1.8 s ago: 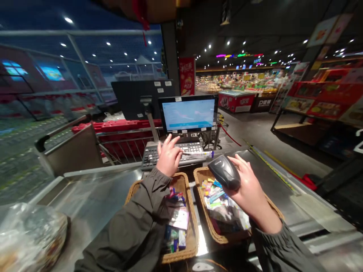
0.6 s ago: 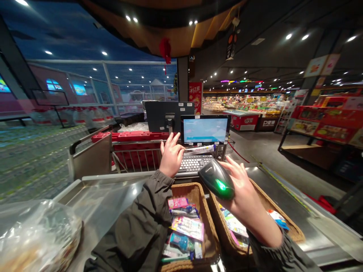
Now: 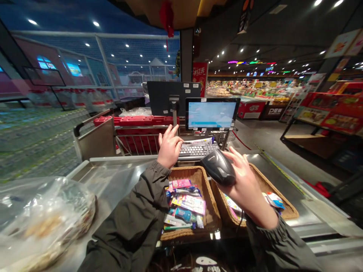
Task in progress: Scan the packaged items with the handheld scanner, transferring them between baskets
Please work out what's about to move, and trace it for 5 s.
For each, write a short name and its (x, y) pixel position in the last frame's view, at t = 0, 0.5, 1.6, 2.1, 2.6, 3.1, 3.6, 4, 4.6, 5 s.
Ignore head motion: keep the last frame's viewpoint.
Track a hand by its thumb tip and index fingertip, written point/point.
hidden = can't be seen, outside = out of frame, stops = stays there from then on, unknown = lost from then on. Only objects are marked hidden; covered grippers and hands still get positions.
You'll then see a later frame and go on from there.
black handheld barcode scanner: (218, 167) (207, 178) (265, 182) (279, 180) (279, 173) (265, 153) (236, 152) (233, 157) (225, 167) (216, 179)
slim white and purple snack stick: (198, 141) (184, 171) hidden hidden hidden hidden hidden hidden hidden hidden
white and purple snack packet: hidden hidden hidden hidden (246, 174) (228, 134) (216, 130) (211, 130) (202, 147) (189, 178)
left hand: (181, 142)/(184, 145) (174, 168)/(175, 173) (212, 202)/(212, 196) (244, 210)/(244, 205) (242, 177)/(240, 177) (220, 137)/(219, 139) (208, 131)/(208, 134) (202, 132)/(203, 134) (192, 150)/(194, 153) (183, 183)/(181, 183)
right hand: (218, 178)/(216, 162) (209, 191)/(205, 176) (260, 192)/(263, 178) (276, 190)/(277, 177) (276, 181)/(278, 169) (261, 162)/(262, 150) (237, 161)/(236, 147) (236, 168)/(232, 153) (230, 179)/(224, 166) (221, 191)/(215, 177)

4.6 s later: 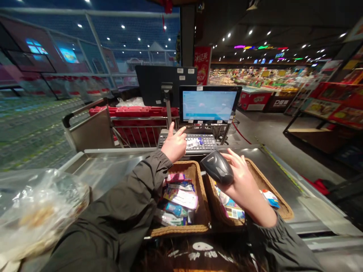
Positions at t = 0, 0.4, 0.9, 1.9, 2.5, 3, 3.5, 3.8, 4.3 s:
black handheld barcode scanner: (217, 167) (207, 179) (194, 186) (268, 190) (288, 185) (279, 180) (254, 157) (235, 152) (225, 155)
white and purple snack packet: (194, 143) (181, 174) (160, 186) hidden hidden hidden hidden hidden hidden
long white packet with purple end: hidden hidden hidden hidden hidden (249, 187) (220, 135) (208, 124) (201, 123)
left hand: (183, 147)/(186, 149) (174, 179)/(173, 179) (162, 195)/(155, 193) (237, 193)/(237, 183) (241, 194)/(239, 190) (236, 183)/(235, 180) (207, 138)/(205, 138) (193, 129)/(194, 127) (187, 127)/(187, 125)
right hand: (221, 180)/(216, 165) (211, 192)/(206, 177) (199, 197)/(193, 183) (267, 203)/(268, 187) (283, 195)/(285, 184) (274, 189)/(277, 178) (251, 167)/(253, 155) (231, 163)/(232, 148) (223, 167)/(222, 150)

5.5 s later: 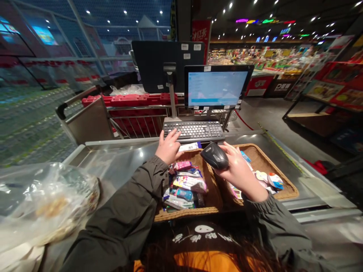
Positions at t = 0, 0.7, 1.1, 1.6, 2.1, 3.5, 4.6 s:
black handheld barcode scanner: (215, 156) (219, 166) (278, 165) (300, 167) (296, 161) (232, 147) (216, 160)
long white packet with purple end: (190, 147) (185, 167) hidden hidden hidden hidden hidden
pink and white candy pack: hidden hidden hidden hidden (262, 167) (214, 111) (194, 137)
left hand: (182, 151)/(179, 151) (181, 172)/(180, 168) (229, 172)/(231, 161) (259, 179)/(257, 169) (258, 169)/(256, 165) (203, 120)/(204, 110) (187, 145)/(187, 137)
right hand: (217, 167)/(213, 155) (223, 176)/(218, 163) (274, 175)/(276, 164) (293, 174)/(299, 166) (289, 168)/(295, 159) (232, 158)/(230, 142) (219, 172)/(214, 156)

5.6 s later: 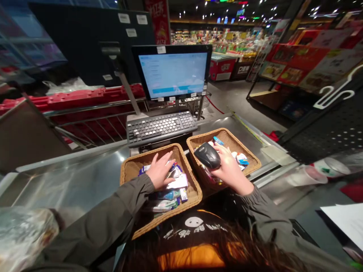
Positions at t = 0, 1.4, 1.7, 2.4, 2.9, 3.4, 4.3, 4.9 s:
black handheld barcode scanner: (208, 155) (275, 143) (261, 134) (205, 139) (200, 146) (197, 151) (203, 158) (253, 146)
white egg-shaped candy: hidden (241, 147) (220, 119) (167, 104) (162, 111) (169, 146) (177, 162) (178, 165)
left hand: (173, 178)/(175, 161) (245, 142)/(243, 146) (216, 114)/(215, 117) (157, 101)/(157, 107) (150, 107)/(151, 112) (162, 143)/(162, 147) (172, 160)/(174, 161) (221, 170)/(227, 154)
right hand: (209, 166)/(206, 153) (268, 149)/(274, 138) (257, 143)/(260, 131) (208, 150)/(203, 136) (204, 156)/(198, 143) (201, 162)/(195, 149) (208, 168)/(203, 154) (250, 155)/(252, 144)

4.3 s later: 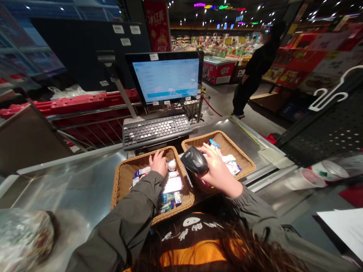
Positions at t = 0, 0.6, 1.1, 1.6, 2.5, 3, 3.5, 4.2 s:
black handheld barcode scanner: (194, 161) (244, 148) (249, 145) (231, 129) (191, 139) (186, 144) (182, 155) (217, 150)
small clear pink box: hidden (227, 163) (223, 159) (198, 120) (166, 114) (161, 118) (162, 170) hidden
left hand: (167, 163)/(168, 164) (215, 173)/(221, 157) (219, 167)/(222, 153) (188, 132)/(190, 116) (157, 128)/(156, 107) (156, 133)/(152, 111) (159, 181)/(157, 165) (188, 169)/(190, 156)
right hand: (199, 171)/(194, 157) (241, 158)/(243, 147) (245, 153)/(248, 143) (228, 139)/(230, 125) (191, 152)/(188, 134) (186, 159)/(182, 141) (187, 166)/(178, 151) (221, 162)/(215, 146)

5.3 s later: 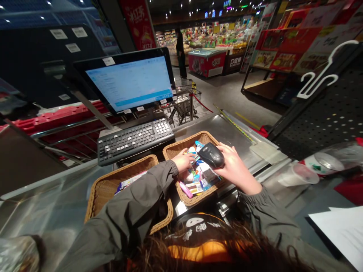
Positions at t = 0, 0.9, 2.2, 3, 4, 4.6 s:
black handheld barcode scanner: (211, 155) (177, 149) (135, 175) (160, 181) (212, 153) (200, 156)
white and blue egg-shaped candy: hidden (156, 118) (132, 167) (156, 179) stops
yellow candy tube: hidden hidden hidden hidden (181, 160) (167, 146)
right hand: (212, 166)/(210, 154) (176, 165)/(174, 144) (140, 187)/(133, 175) (162, 193)/(158, 177) (210, 162)/(211, 147) (200, 166)/(198, 150)

